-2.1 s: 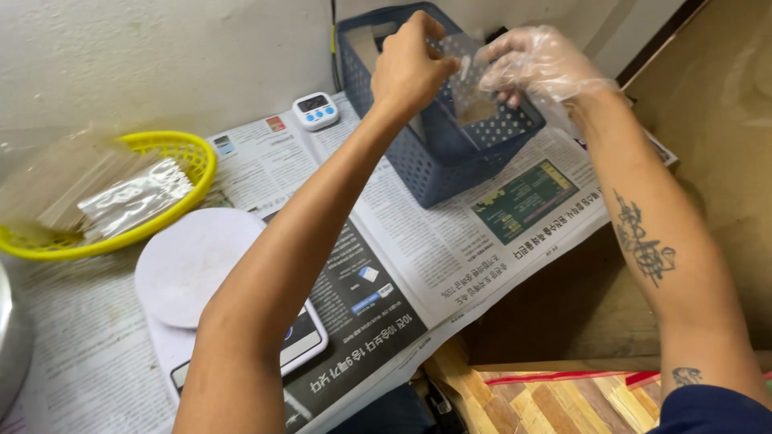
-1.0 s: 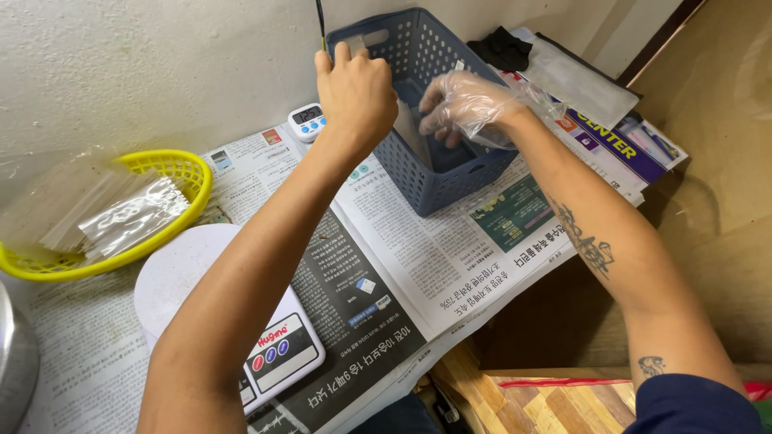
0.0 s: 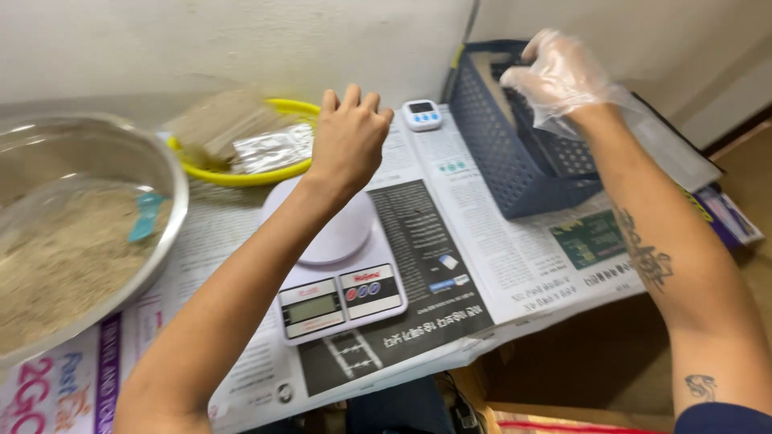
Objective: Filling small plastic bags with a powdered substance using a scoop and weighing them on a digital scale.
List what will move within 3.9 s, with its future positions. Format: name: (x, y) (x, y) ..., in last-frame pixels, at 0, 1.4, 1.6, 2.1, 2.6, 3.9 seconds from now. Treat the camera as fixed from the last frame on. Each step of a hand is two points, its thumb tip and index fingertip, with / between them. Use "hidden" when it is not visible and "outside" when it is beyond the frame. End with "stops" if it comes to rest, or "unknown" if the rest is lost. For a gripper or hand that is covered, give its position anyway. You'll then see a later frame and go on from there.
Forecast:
small clear plastic bag: hidden (285, 146) (280, 138) (303, 184) (303, 211) (276, 206)
left hand: (362, 132)/(377, 129) (269, 154)/(260, 149) (268, 142)/(261, 141) (295, 192)/(278, 158) (280, 182)/(289, 217) (271, 187)/(268, 192)
right hand: (507, 82)/(524, 65) (314, 162)/(316, 151) (311, 168)/(315, 150) (314, 189)/(321, 148) (313, 182)/(320, 203) (275, 214)/(280, 195)

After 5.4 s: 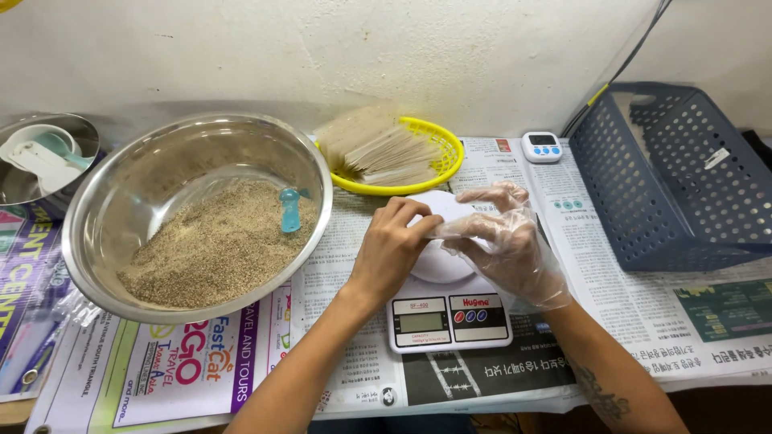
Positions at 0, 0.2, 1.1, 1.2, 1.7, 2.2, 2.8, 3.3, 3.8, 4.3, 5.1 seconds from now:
small clear plastic bag: (437, 229) (441, 228) (436, 246) (436, 242) (420, 240) (394, 205) (160, 153) (172, 158) (195, 171) (172, 170) (180, 172)
teal plastic measuring scoop: (289, 210) (289, 210) (289, 210) (289, 210) (289, 210) (289, 210) (286, 214) (290, 183) (299, 172) (243, 160) (255, 160)
left hand: (434, 230)/(438, 222) (447, 241)/(448, 212) (425, 251)/(422, 233) (426, 247)/(418, 234) (417, 239)/(406, 229) (383, 212)/(363, 213) (166, 161)/(144, 164) (172, 163)/(155, 170) (192, 171)/(178, 177) (171, 174)/(155, 178) (177, 181)/(165, 185)
right hand: (441, 237)/(445, 236) (451, 240)/(451, 238) (444, 274)/(424, 251) (443, 280)/(426, 248) (453, 276)/(438, 242) (454, 214)/(445, 200) (275, 257)/(265, 232) (281, 181)/(300, 180) (279, 169)/(300, 173) (248, 163)/(257, 162) (259, 168)/(278, 161)

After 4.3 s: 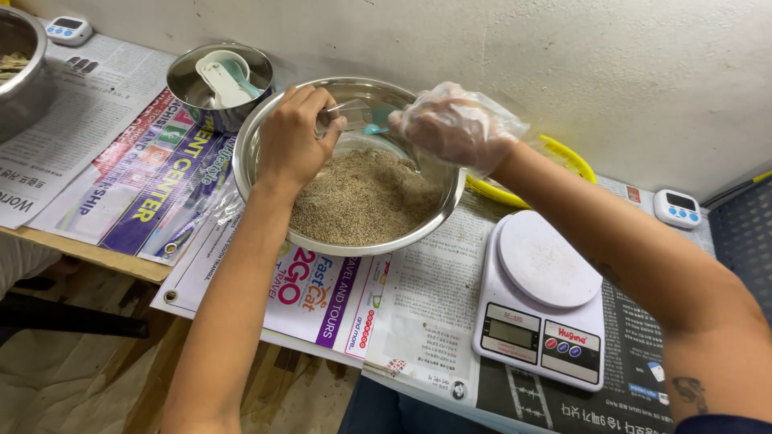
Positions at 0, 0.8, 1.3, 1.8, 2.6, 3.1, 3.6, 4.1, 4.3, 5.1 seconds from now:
small clear plastic bag: (346, 116) (349, 120) (355, 127) (355, 130) (349, 128) (337, 123) (332, 120) (296, 95) (345, 121) (351, 129)
teal plastic measuring scoop: (386, 129) (396, 132) (423, 177) (437, 176) (443, 111) (378, 79) (395, 59) (446, 69) (442, 65) (400, 60)
left hand: (342, 120)/(332, 118) (342, 127)/(334, 128) (348, 135)/(340, 136) (350, 138)/(342, 137) (340, 139)/(336, 134) (343, 114)/(356, 126) (292, 83)/(357, 125) (225, 72)/(333, 94) (289, 77)/(370, 135) (301, 84)/(375, 143)
right hand: (405, 130)/(410, 132) (413, 138)/(430, 137) (436, 172)/(440, 166) (459, 166)/(444, 165) (482, 106)/(469, 103) (428, 64)/(401, 67) (449, 55)/(432, 55) (494, 69)/(482, 68) (492, 68)/(480, 66) (457, 58)/(434, 57)

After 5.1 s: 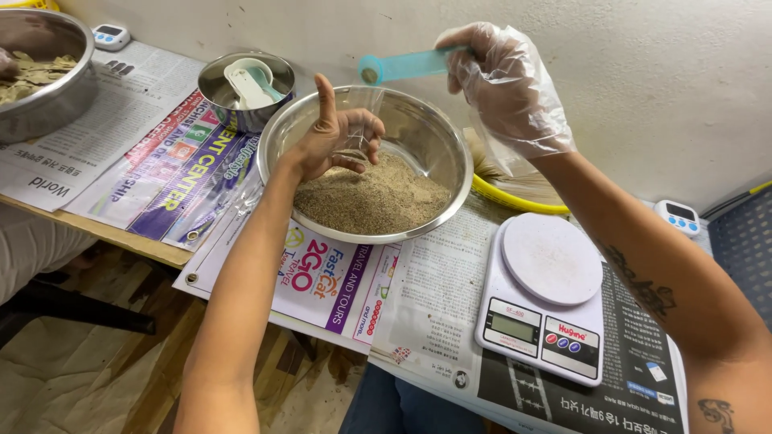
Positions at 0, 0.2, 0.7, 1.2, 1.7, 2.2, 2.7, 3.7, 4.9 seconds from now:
small clear plastic bag: (359, 123) (359, 126) (361, 125) (360, 107) (557, 202) (589, 236) (581, 231) (575, 251) (579, 238)
teal plastic measuring scoop: (407, 66) (404, 74) (416, 67) (427, 187) stops
left hand: (317, 80)/(381, 138) (316, 79)/(379, 137) (319, 79)/(380, 137) (373, 91)/(385, 113) (568, 157)/(598, 166) (608, 192)/(625, 198) (572, 204)/(568, 213) (576, 232)/(569, 232) (561, 220)/(554, 228)
right hand: (455, 60)/(434, 58) (456, 65)/(434, 58) (463, 65)/(453, 62) (459, 200)/(450, 194) (577, 222)/(582, 180) (605, 238)/(606, 225) (630, 236)/(620, 231) (583, 256)/(590, 232) (652, 240)/(641, 221)

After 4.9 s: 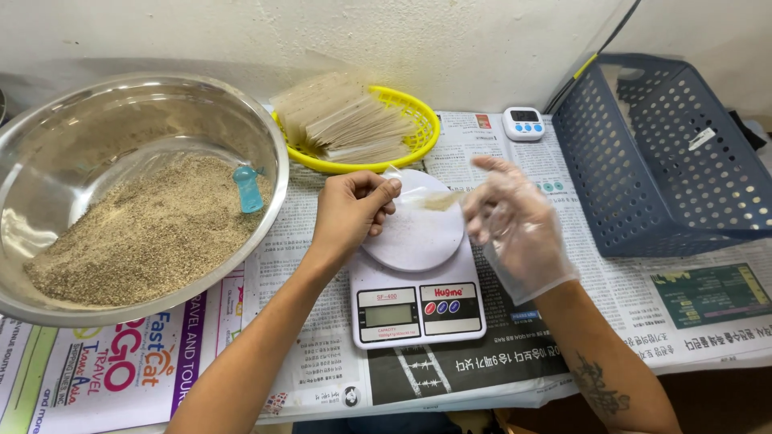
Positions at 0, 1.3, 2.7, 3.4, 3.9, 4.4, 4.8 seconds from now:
small clear plastic bag: (425, 195) (430, 206) (416, 219) (413, 229) (413, 224) (404, 224) (407, 225)
left hand: (400, 182)/(398, 193) (400, 182)/(393, 194) (412, 184)/(406, 190) (402, 185)/(393, 200) (399, 184)/(390, 198) (397, 180)/(392, 165) (398, 189)/(394, 166)
right hand: (484, 184)/(472, 161) (464, 196)/(439, 187) (429, 224)/(432, 187) (428, 229)/(418, 208) (441, 223)/(430, 204) (433, 234)/(434, 205) (432, 335)/(427, 303)

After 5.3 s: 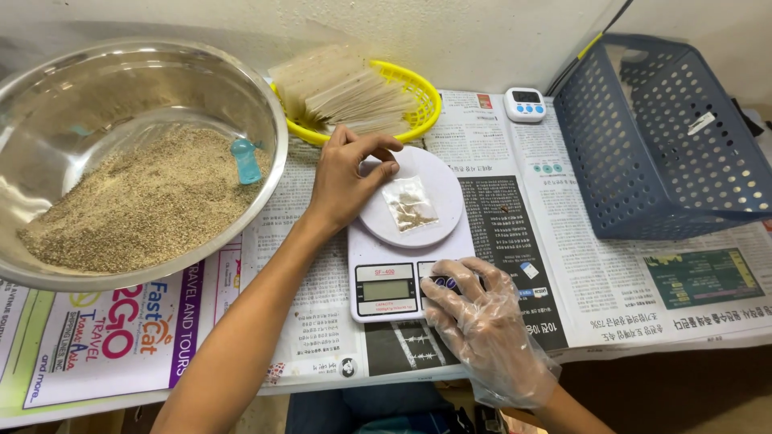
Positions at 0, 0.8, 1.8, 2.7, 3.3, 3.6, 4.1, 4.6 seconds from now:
small clear plastic bag: (409, 203) (409, 203) (419, 192) (530, 166) (718, 108) (684, 150) (647, 163) (637, 172)
left hand: (397, 169)/(401, 146) (394, 166)/(398, 151) (395, 149)/(388, 143) (524, 147)/(522, 151) (703, 85)/(694, 81) (720, 105)/(705, 82) (648, 140)/(643, 118) (630, 121)/(641, 115)
right hand: (429, 310)/(425, 285) (428, 306)/(424, 282) (427, 177)/(423, 171) (554, 156)/(552, 147) (740, 125)/(739, 112) (716, 153)/(706, 134) (660, 180)/(654, 153) (655, 203)/(643, 201)

